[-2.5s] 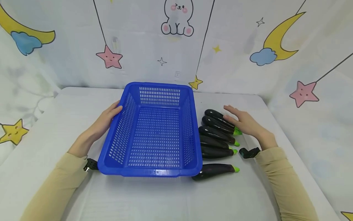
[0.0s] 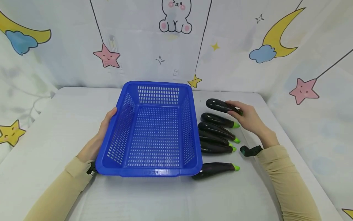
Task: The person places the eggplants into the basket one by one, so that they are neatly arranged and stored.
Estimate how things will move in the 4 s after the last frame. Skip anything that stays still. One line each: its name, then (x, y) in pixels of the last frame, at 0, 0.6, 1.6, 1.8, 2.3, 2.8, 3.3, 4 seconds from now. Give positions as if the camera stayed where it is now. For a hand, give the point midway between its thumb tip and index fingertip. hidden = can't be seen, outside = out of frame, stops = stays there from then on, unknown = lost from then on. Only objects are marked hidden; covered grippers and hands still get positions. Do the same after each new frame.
dark purple eggplant: (223, 107) (218, 105) (199, 104) (190, 101) (170, 91) (160, 88) (154, 93) (156, 102)
right hand: (229, 107) (224, 107) (203, 105) (195, 102) (175, 89) (163, 86) (156, 91) (157, 99)

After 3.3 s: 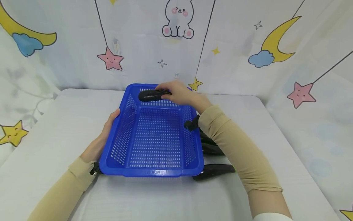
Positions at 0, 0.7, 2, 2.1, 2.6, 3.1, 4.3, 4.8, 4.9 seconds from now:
dark purple eggplant: (157, 95) (158, 104) (161, 110) stops
right hand: (159, 93) (159, 101) (162, 108) (162, 108) (161, 108) (160, 101) (205, 104) (218, 115) (219, 116)

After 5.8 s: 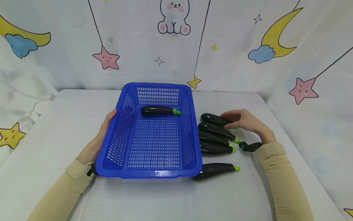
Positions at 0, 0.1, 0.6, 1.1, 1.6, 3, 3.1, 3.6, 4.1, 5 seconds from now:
dark purple eggplant: (219, 120) (219, 120) (219, 120) (219, 120) (219, 120) (215, 109) (215, 107) (204, 101) (183, 97) (154, 98)
right hand: (224, 122) (224, 122) (224, 122) (224, 122) (224, 122) (222, 111) (222, 109) (210, 102) (190, 97) (160, 97)

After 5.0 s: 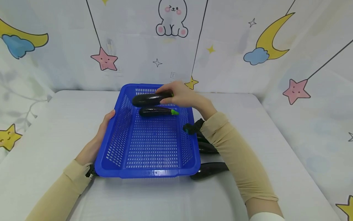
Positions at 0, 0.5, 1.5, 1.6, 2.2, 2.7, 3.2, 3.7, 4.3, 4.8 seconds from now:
dark purple eggplant: (153, 99) (149, 103) (150, 112) (150, 113) (155, 115) stops
right hand: (158, 98) (152, 102) (154, 112) (154, 113) (158, 115) (159, 114) (160, 113) (159, 111) (158, 107) (159, 102)

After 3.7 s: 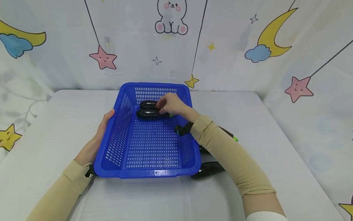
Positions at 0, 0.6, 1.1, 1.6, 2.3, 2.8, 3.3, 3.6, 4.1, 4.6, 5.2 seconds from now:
right hand: (159, 110) (158, 107) (158, 101) (169, 98) (195, 103) (208, 118) (218, 123) (219, 127) (217, 129) stops

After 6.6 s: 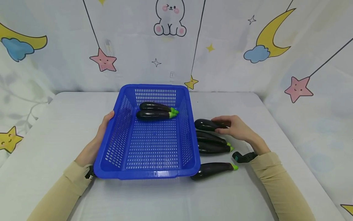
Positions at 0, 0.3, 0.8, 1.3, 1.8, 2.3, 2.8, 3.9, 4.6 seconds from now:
dark purple eggplant: (213, 126) (213, 124) (213, 121) (214, 116) (206, 113) (192, 103) (177, 98) (152, 105) (148, 118)
right hand: (215, 127) (215, 125) (217, 122) (218, 117) (209, 114) (195, 104) (180, 98) (151, 104) (149, 118)

